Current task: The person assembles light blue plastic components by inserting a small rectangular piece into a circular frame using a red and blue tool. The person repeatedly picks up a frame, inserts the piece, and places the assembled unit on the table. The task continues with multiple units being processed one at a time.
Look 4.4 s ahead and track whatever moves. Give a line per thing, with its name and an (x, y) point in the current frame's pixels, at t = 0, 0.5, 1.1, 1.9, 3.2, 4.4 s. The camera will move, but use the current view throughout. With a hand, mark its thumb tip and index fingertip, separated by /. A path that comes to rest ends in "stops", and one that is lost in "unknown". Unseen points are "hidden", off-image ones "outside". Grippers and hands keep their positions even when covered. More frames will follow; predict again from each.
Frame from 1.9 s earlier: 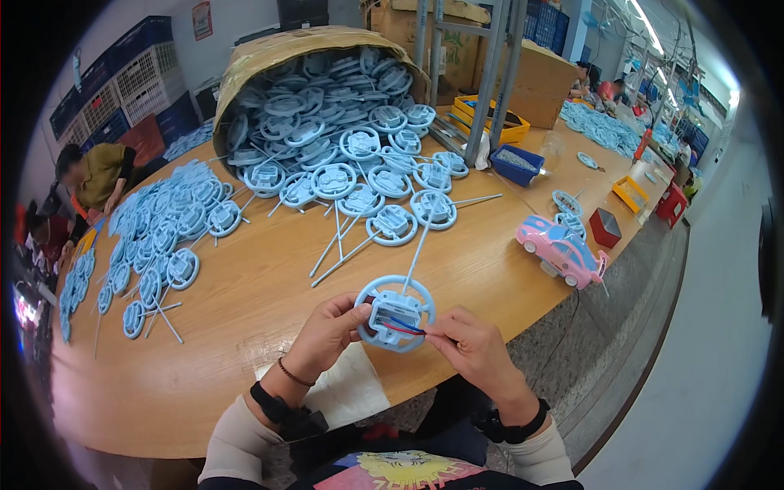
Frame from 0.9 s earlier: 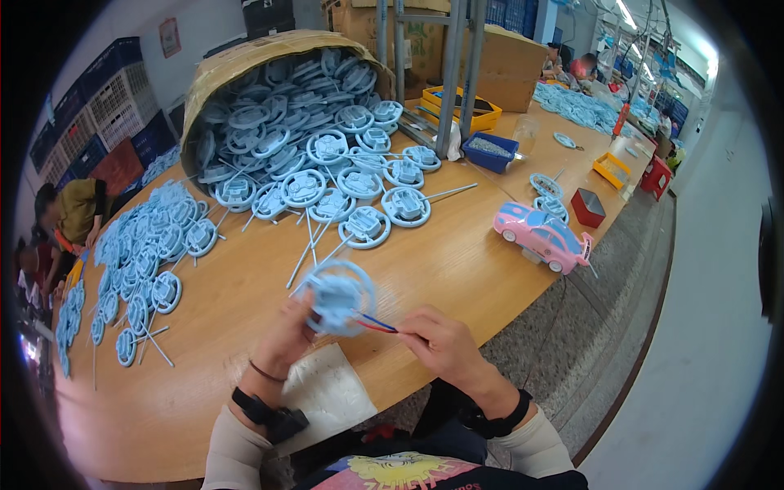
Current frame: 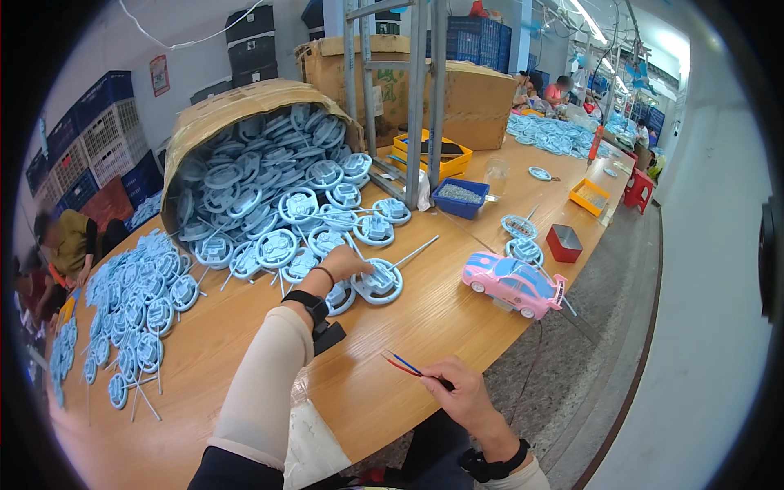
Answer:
red and blue wire probe tool: (409, 369) (371, 374) (369, 391) (369, 396) (361, 397) (410, 346)
light blue toy steering wheel with antenna: (377, 281) (347, 357) (354, 381) (352, 389) (343, 382) hidden
light blue toy steering wheel with antenna: (338, 295) (338, 295) (338, 295) (338, 295) (338, 295) (373, 380)
left hand: (371, 271)/(358, 271) (323, 350)/(333, 347) (324, 366)/(339, 366) (330, 373)/(358, 367) (317, 365)/(350, 364) (360, 396)/(377, 383)
right hand: (426, 382)/(427, 373) (394, 383)/(393, 376) (394, 399)/(392, 394) (396, 401)/(392, 395) (386, 402)/(382, 396) (406, 361)/(406, 357)

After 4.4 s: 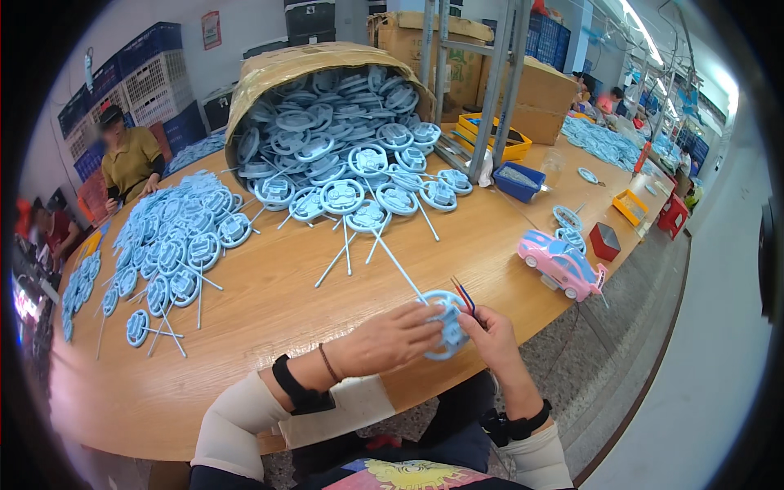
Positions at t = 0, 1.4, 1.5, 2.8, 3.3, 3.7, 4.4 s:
red and blue wire probe tool: (468, 303) (434, 338) (429, 341) (416, 346) (409, 340) (424, 327) (462, 332)
light blue toy steering wheel with antenna: (441, 325) (411, 322) (413, 325) (405, 328) (399, 321) (277, 266) hidden
left hand: (415, 345)/(436, 332) (385, 325)/(394, 315) (386, 325)/(397, 316) (377, 318)/(404, 315) (369, 309)/(389, 309) (250, 271)/(268, 262) (444, 193)/(423, 183)
right hand: (463, 316)/(461, 314) (450, 349)/(455, 343) (447, 349)/(452, 343) (435, 356)/(438, 350) (427, 350)/(430, 345) (439, 340)/(442, 335) (472, 344)/(471, 338)

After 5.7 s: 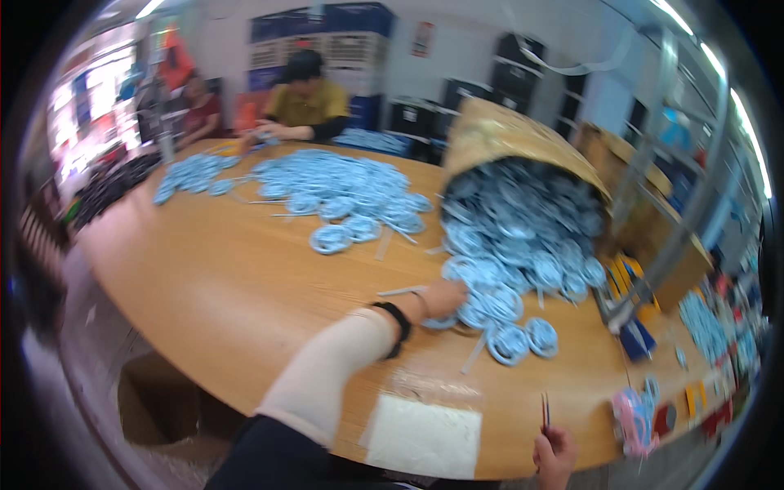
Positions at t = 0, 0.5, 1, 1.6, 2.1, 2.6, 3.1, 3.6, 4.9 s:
red and blue wire probe tool: (546, 416) (532, 404) (529, 405) (502, 416) (500, 415) (498, 418) (496, 422) (516, 417) (501, 422)
light blue toy steering wheel with antenna: hidden (495, 397) (508, 391) (518, 393) (524, 398) (530, 404) (532, 411) (422, 254) (422, 254)
light blue toy steering wheel with antenna: (439, 316) (436, 315) (436, 315) (436, 315) (436, 315) (436, 315) (436, 315) (436, 315) (494, 403)
left hand: (452, 306)/(458, 303) (499, 363)/(492, 372) (490, 376)/(495, 380) (470, 380)/(475, 380) unknown
right hand: (540, 437)/(544, 430) (533, 421)/(535, 411) (529, 422)/(531, 416) (516, 430)/(521, 428) (513, 428)/(516, 425) (510, 433)/(515, 428) (506, 434)/(510, 429) (522, 432)/(526, 429) (514, 433)/(517, 431)

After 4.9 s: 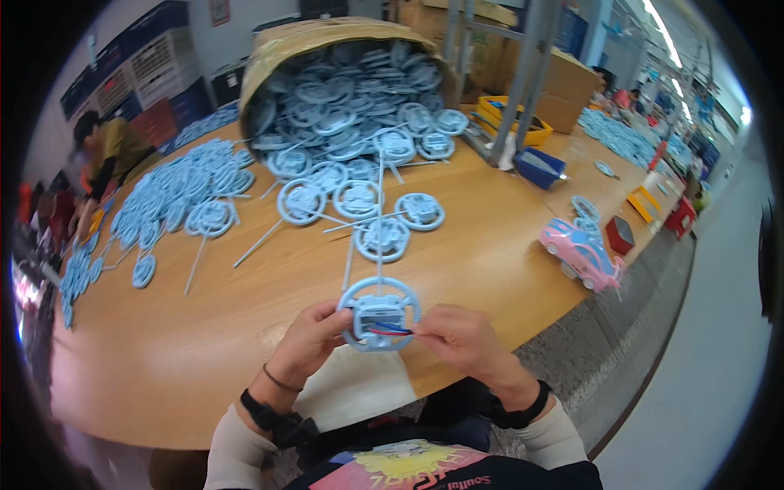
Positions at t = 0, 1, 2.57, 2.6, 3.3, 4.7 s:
red and blue wire probe tool: (397, 331) (404, 313) (412, 310) (413, 310) (414, 315) (426, 306)
light blue toy steering wheel with antenna: (379, 314) (224, 210) (207, 222) stops
light blue toy steering wheel with antenna: (301, 201) (301, 201) (389, 282) (389, 285) (398, 298) (226, 220)
left hand: (345, 312)/(360, 308) (224, 220)/(239, 208) (360, 282)/(374, 273) (358, 281)/(371, 274) (362, 296)/(376, 289) (388, 256)/(378, 230)
right hand: (421, 336)/(422, 332) (422, 324)/(425, 321) (431, 322)/(433, 314) (432, 323)/(434, 316) (438, 322)/(442, 318) (443, 319)/(446, 316)

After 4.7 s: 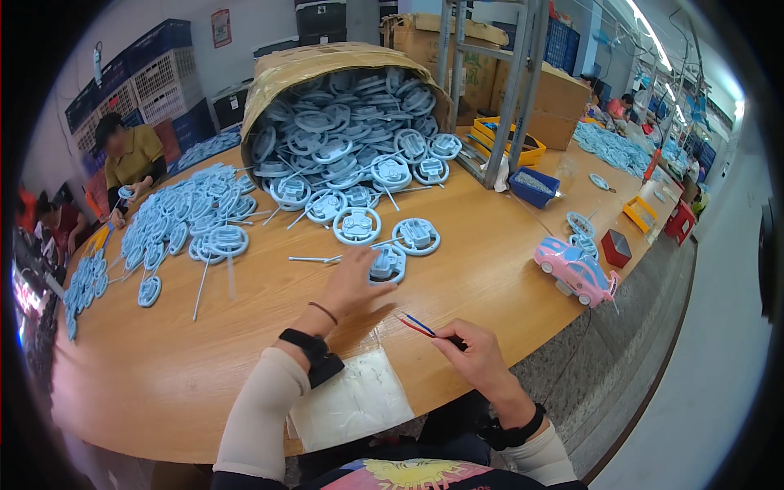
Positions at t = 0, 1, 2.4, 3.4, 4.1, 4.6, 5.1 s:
red and blue wire probe tool: (421, 328) (443, 305) (435, 346) (435, 326) (457, 334) (423, 341) (421, 340)
light blue toy steering wheel with antenna: (385, 263) (393, 325) (385, 352) (250, 250) (157, 298) stops
light blue toy steering wheel with antenna: (415, 235) (415, 235) (415, 235) (415, 235) (426, 252) (369, 303) (404, 331)
left hand: (387, 280)/(377, 255) (386, 312)/(401, 310) (393, 328)/(406, 330) (253, 270)/(273, 259) (433, 264)/(432, 230) (387, 292)/(362, 289) (381, 315)/(391, 318)
right hand: (438, 340)/(442, 337) (449, 320)/(454, 315) (455, 351)/(459, 348) (448, 339)/(452, 335) (469, 351)/(471, 345) (442, 353)/(444, 349) (439, 350)/(442, 344)

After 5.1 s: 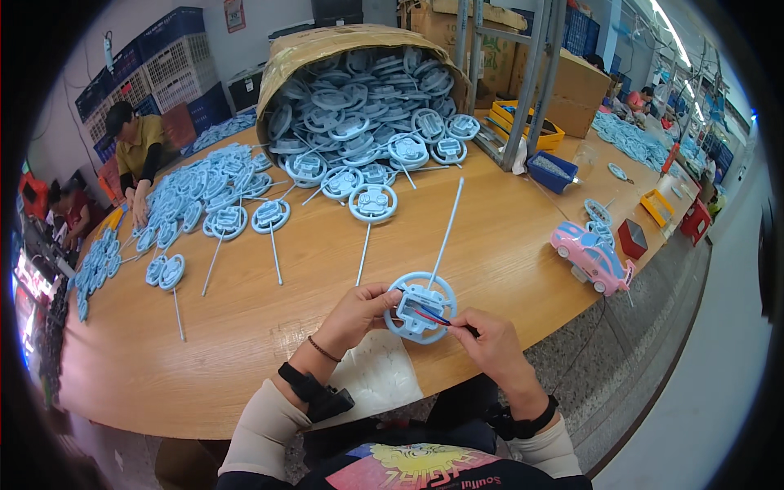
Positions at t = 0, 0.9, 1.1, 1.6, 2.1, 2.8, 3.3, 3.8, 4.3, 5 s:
red and blue wire probe tool: (436, 318) (432, 325) (432, 326) (444, 310) (470, 310) (437, 311) (417, 326) (413, 328) (408, 325) (407, 325)
light blue toy steering wheel with antenna: (420, 307) (419, 313) (414, 314) (290, 220) (197, 256) stops
light blue toy steering wheel with antenna: (372, 202) (372, 202) (372, 202) (372, 202) (384, 199) (404, 294) (405, 311) (403, 311) (398, 309) (397, 305)
left hand: (398, 291)/(407, 295) (393, 294)/(408, 301) (395, 292)/(418, 301) (281, 223)/(303, 214) (357, 211)/(360, 201) (383, 293)/(392, 293) (379, 301)/(391, 299) (369, 297)/(393, 301) (365, 295)/(386, 298) (365, 292)/(389, 294)
right hand: (455, 329)/(458, 324) (456, 334)/(457, 331) (451, 336)/(455, 332) (460, 324)/(463, 321) (479, 322)/(483, 320) (451, 320)/(456, 315) (439, 333)/(440, 326) (435, 338)/(438, 333) (429, 336)/(436, 334) (427, 336)/(431, 333)

